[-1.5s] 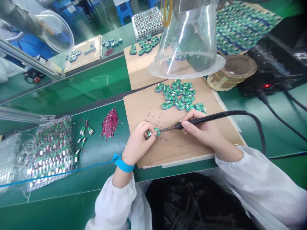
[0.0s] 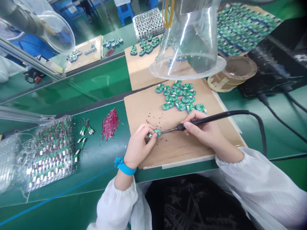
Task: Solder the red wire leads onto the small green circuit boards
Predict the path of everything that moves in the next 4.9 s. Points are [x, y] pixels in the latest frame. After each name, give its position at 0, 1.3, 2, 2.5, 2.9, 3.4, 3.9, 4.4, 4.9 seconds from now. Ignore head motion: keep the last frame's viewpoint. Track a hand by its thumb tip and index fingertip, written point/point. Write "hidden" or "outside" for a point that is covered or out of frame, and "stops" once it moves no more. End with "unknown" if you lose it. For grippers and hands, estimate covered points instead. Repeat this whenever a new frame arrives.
black soldering iron: [194, 123] [195, 123] [203, 114] [211, 112] [212, 111] [181, 131] [173, 135] stops
small green circuit board: [156, 133] [155, 134] [145, 140] [69, 80] [30, 98] stops
small green circuit board: hidden hidden hidden hidden [157, 97] [161, 133] [161, 130] stops
left hand: [155, 135]/[155, 138] [156, 135]/[155, 138] [154, 144]/[159, 140] [120, 98]/[116, 85] [160, 105]/[161, 102] [116, 123]/[115, 122] [109, 123]/[110, 124] [154, 132]/[154, 134] [150, 131]/[152, 134]
right hand: [183, 122]/[186, 126] [186, 121]/[188, 124] [199, 110]/[198, 112] [204, 108]/[200, 107] [204, 107]/[198, 104] [170, 132]/[166, 126] [164, 134]/[157, 128] [167, 133]/[155, 127] [162, 136]/[156, 125]

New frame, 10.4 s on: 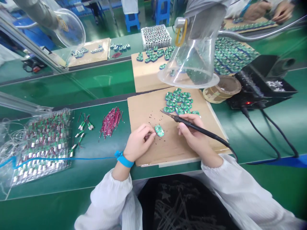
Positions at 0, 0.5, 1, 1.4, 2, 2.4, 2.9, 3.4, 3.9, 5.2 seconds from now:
black soldering iron: [192, 127] [192, 126] [192, 126] [192, 125] [193, 126] [193, 125] [198, 125] [198, 126] [197, 128] [213, 122]
red wire lead: hidden hidden hidden hidden hidden hidden hidden [152, 129] [155, 134] [157, 126]
right hand: [179, 124]/[180, 118] [179, 125]/[180, 117] [179, 125]/[180, 118] [179, 124]/[180, 117] [180, 123]/[182, 117] [181, 123]/[182, 116] [185, 121]/[186, 114] [185, 121]/[186, 115] [184, 126]/[185, 117] [198, 122]/[201, 112]

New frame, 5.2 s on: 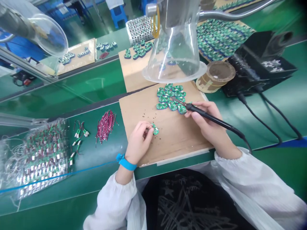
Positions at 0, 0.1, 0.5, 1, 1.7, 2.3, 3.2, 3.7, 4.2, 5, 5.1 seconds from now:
black soldering iron: [205, 115] [199, 119] [191, 122] [187, 128] [186, 128] [186, 126] [157, 133] [157, 133] [160, 133] [172, 134] [172, 135]
small green circuit board: [155, 130] [155, 130] [153, 129] [154, 128] [154, 129] [154, 129] [149, 133] [151, 133] [149, 130] stops
red wire lead: [150, 125] [151, 125] [147, 127] [148, 128] [148, 128] [147, 128] [140, 128] hidden hidden [144, 120] [145, 121]
left hand: [153, 129]/[154, 132] [153, 129]/[153, 132] [149, 134]/[148, 138] [149, 136]/[149, 139] [149, 135]/[149, 139] [149, 135]/[148, 139] [85, 125]/[82, 120] unknown
right hand: [191, 116]/[192, 106] [187, 118]/[188, 109] [180, 121]/[180, 123] [175, 127]/[175, 129] [175, 127]/[176, 129] [175, 126]/[176, 128] [155, 133]/[146, 131] [154, 138]/[145, 129] [157, 132]/[146, 127] [159, 134]/[158, 134] [160, 134]/[159, 135]

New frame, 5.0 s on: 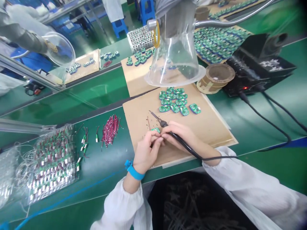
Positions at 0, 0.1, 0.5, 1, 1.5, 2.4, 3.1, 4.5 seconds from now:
black soldering iron: [176, 136] [176, 136] [179, 135] [186, 130] [193, 122] [191, 123] [192, 121] [195, 118]
left hand: [160, 138]/[160, 137] [160, 139]/[160, 138] [161, 137]/[161, 139] [154, 134]/[154, 137] [155, 133]/[155, 135] [154, 133]/[154, 135] [154, 132]/[154, 134] [154, 130]/[153, 133]
right hand: [163, 136]/[162, 137] [164, 136]/[164, 138] [166, 135]/[166, 137] [173, 130]/[171, 123] [182, 122]/[184, 124] [179, 126]/[180, 126] [180, 123]/[180, 124] [187, 117]/[186, 121]

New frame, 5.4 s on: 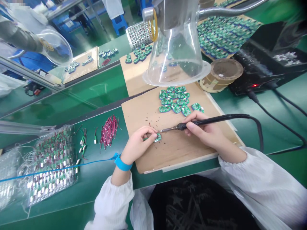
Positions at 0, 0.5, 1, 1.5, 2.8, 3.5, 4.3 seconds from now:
small green circuit board: [157, 137] [156, 136] [157, 136] [156, 136] [156, 136] [154, 131] [153, 130]
left hand: [156, 134]/[156, 137] [156, 135]/[155, 139] [156, 136]/[155, 138] [156, 136]/[155, 139] [155, 136]/[155, 139] [151, 134]/[151, 128] [148, 137]/[153, 131]
right hand: [186, 123]/[186, 125] [184, 127]/[184, 127] [182, 130]/[182, 129] [185, 126]/[186, 128] stops

